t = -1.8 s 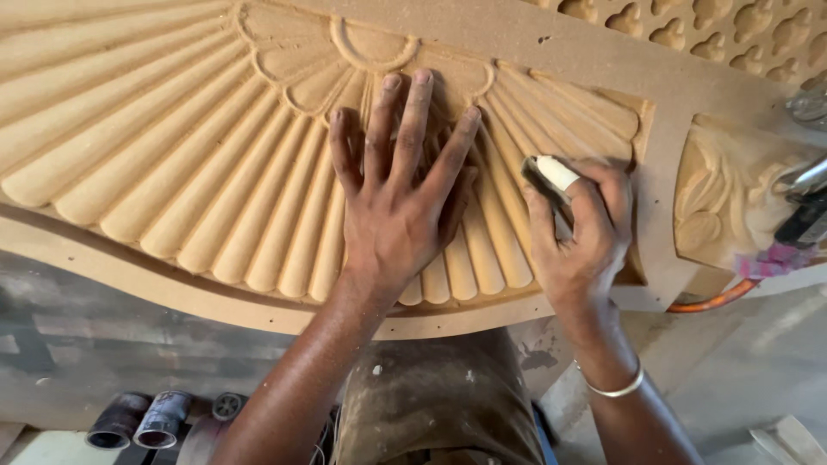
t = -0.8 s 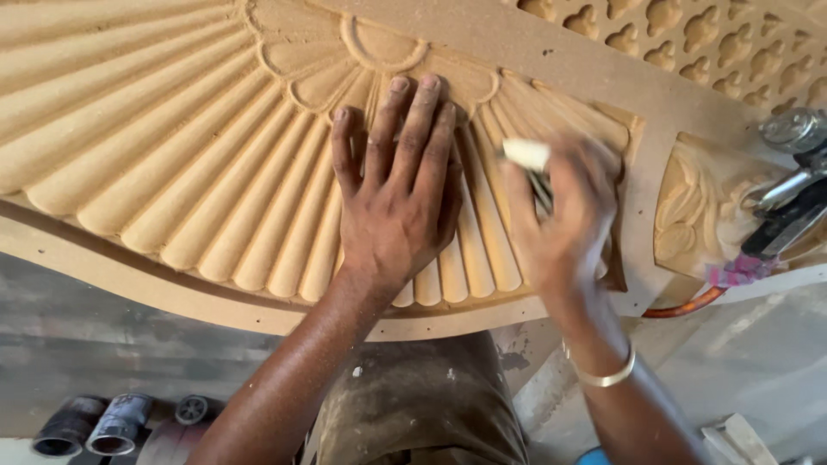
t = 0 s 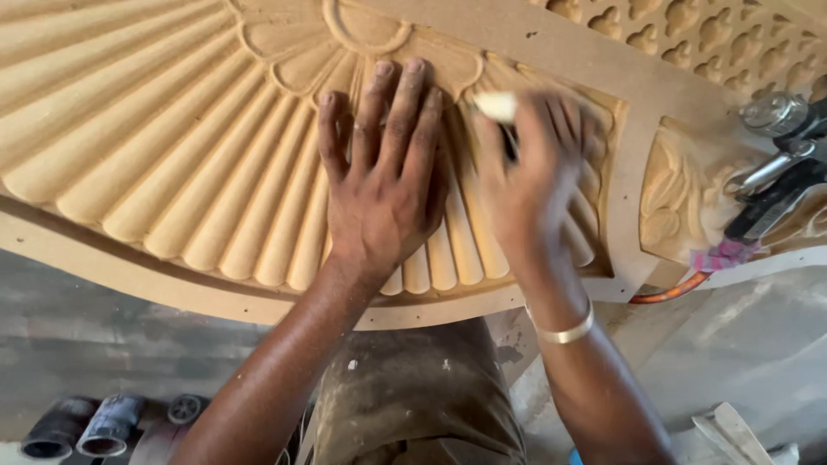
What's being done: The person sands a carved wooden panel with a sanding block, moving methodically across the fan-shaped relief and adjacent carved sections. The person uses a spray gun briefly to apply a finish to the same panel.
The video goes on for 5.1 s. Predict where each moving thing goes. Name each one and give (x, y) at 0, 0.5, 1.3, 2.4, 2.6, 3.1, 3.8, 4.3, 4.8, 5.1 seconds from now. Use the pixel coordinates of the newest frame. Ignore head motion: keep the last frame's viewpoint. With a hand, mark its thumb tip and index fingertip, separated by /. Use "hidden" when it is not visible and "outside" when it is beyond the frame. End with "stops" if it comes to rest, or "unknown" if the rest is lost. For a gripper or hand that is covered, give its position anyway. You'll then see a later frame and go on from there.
small folded gray sandpaper: (508, 139) (517, 120) (531, 140) hidden hidden (583, 259) (555, 191) (533, 135) (527, 101) hidden
left hand: (435, 151)/(433, 86) (439, 146)/(435, 83) (439, 148)/(433, 81) (440, 142)/(441, 88) (442, 146)/(451, 93) (440, 144)/(447, 89) (447, 147)/(451, 101) (450, 165)/(470, 118) (468, 164)/(467, 97) (468, 166)/(467, 102)
right hand: (485, 118)/(505, 113) (511, 129)/(532, 142) (514, 115)/(533, 110) (553, 178)/(562, 169) (565, 195)/(577, 191) (583, 275)/(582, 272) (453, 224)/(506, 199) (455, 199)/(496, 165) (484, 181)/(502, 130) (527, 215)/(581, 176)

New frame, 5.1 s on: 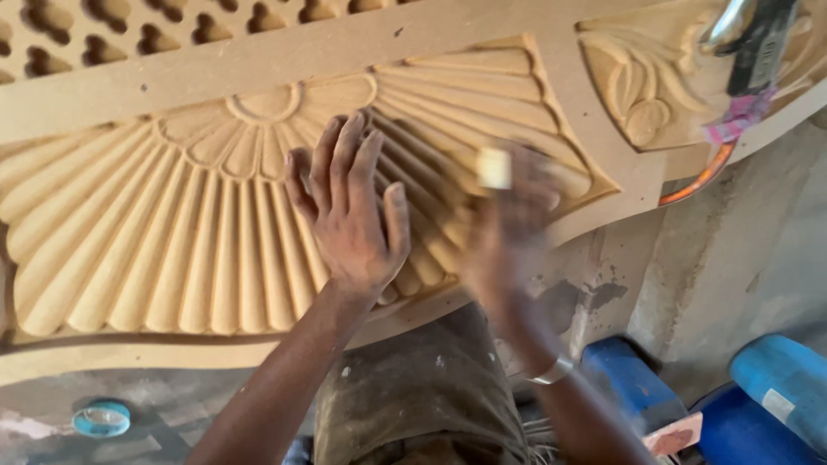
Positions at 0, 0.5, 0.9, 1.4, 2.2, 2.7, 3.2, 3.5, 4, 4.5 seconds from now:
left hand: (385, 180)/(362, 131) (475, 197)/(472, 134) (460, 187)/(473, 139) (470, 155)/(476, 116) (553, 169)/(571, 149) (560, 183)/(575, 158) (552, 188)/(573, 180) (547, 180)/(565, 174) (573, 178)/(591, 172) (536, 193)/(566, 177)
right hand: (479, 189)/(495, 138) (510, 188)/(514, 191) (536, 201)/(542, 194) (555, 197)/(562, 169) (673, 96)/(687, 81) (703, 105)/(722, 93) (681, 113)/(688, 113) (689, 106)/(703, 103) (677, 109)/(685, 109) (692, 100)/(692, 106)

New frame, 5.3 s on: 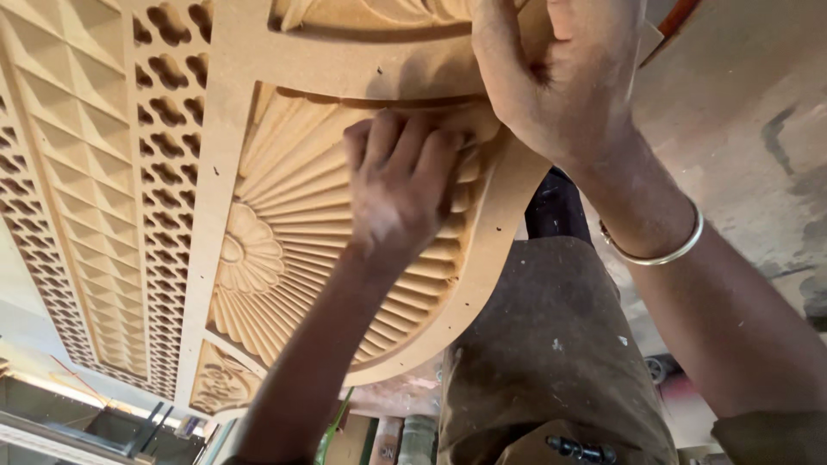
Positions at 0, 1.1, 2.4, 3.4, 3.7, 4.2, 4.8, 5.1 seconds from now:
small folded gray sandpaper: hidden hidden hidden (366, 191) (375, 174) (393, 146) (416, 151) (426, 153)
left hand: (491, 145)/(471, 136) (485, 109)/(475, 102) (442, 143)/(449, 128) (265, 235)/(212, 215) (232, 249)/(198, 235) (253, 248)/(209, 226) (249, 232)/(223, 213) (251, 233)/(224, 212)
right hand: outside/(503, 12) outside/(512, 22) outside/(525, 18) (351, 196)/(332, 197) (287, 208)/(278, 214) (407, 148)/(368, 134) (334, 198)/(323, 202) (404, 143)/(388, 155)

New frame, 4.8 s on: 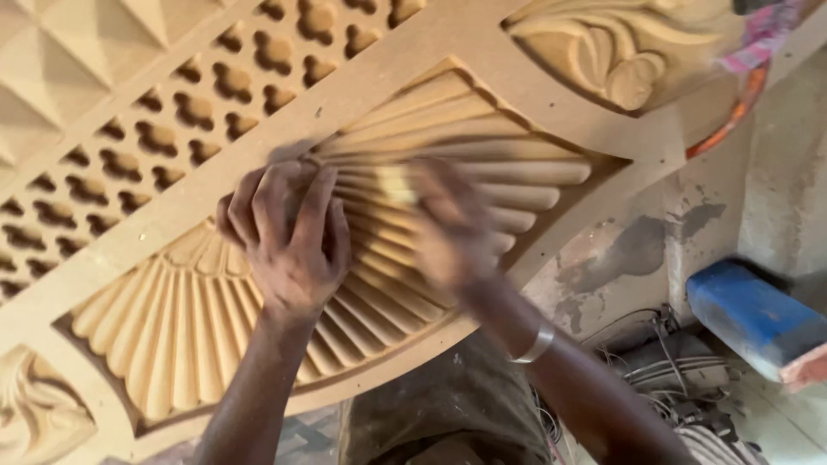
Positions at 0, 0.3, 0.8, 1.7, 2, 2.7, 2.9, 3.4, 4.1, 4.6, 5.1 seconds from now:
small folded gray sandpaper: (531, 176) (532, 180) hidden hidden (373, 183) (444, 171) (471, 167) (555, 154) (492, 162) (446, 167) (379, 176)
left hand: (327, 198)/(320, 169) (330, 200)/(325, 168) (293, 207)/(290, 179) (297, 204)/(286, 179) (352, 215)/(321, 170) (334, 204)/(323, 169) (326, 197)/(324, 164) (336, 204)/(331, 171) (302, 188)/(297, 165) (276, 186)/(267, 168) (450, 241)/(417, 173)
right hand: (422, 194)/(422, 193) (507, 169)/(498, 172) (480, 155)/(463, 146) (407, 164)/(396, 161) (508, 176)/(504, 157) (480, 184)/(488, 160) (494, 167)/(490, 171) (520, 157)/(521, 134) (461, 168)/(452, 176) (440, 166)/(422, 160) (503, 185)/(483, 173)

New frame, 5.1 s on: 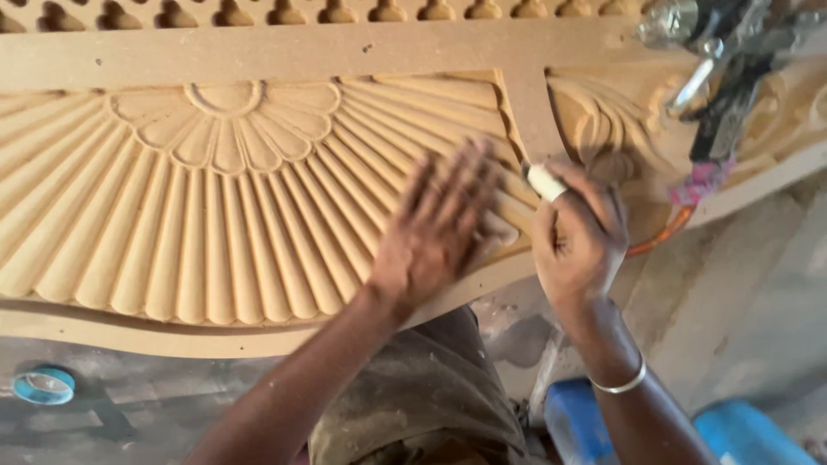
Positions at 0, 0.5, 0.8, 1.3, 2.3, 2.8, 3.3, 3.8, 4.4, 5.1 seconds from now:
small folded gray sandpaper: (469, 143) (404, 120) (363, 105) hidden hidden hidden (515, 120) (576, 176) hidden hidden
left hand: (490, 234)/(488, 160) (344, 134)/(310, 78) (344, 139)/(308, 82) (346, 132)/(304, 76) (471, 122)/(492, 111) (533, 120)/(556, 114) (520, 104)/(542, 104) (532, 174)/(570, 163) (548, 157)/(571, 131) (564, 134)/(580, 133)
right hand: (552, 206)/(546, 187) (424, 134)/(416, 138) (420, 113)/(407, 119) (425, 114)/(412, 122) (576, 143)/(613, 109) (675, 115)/(702, 94) (668, 117)/(679, 98) (679, 118)/(692, 102) (680, 117)/(692, 96) (672, 114)/(678, 102)

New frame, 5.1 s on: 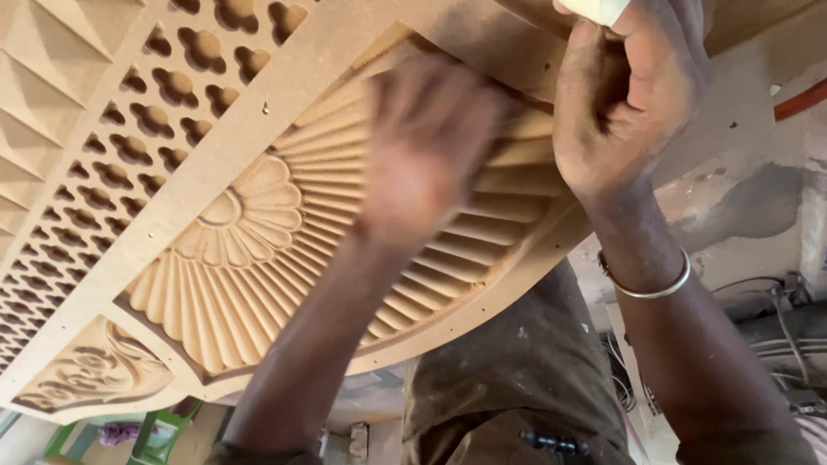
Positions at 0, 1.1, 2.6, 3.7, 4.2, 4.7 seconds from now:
small folded gray sandpaper: hidden (444, 71) (348, 236) (370, 214) (345, 193) hidden
left hand: (477, 109)/(487, 104) (365, 81)/(384, 81) (352, 259)/(333, 234) (358, 241)/(352, 214) (340, 212)/(296, 197) (291, 204)/(239, 184)
right hand: (584, 20)/(571, 8) (614, 34)/(599, 12) (378, 264)/(378, 242) (401, 207)/(384, 189) (367, 206)/(376, 183) (286, 129)/(288, 123)

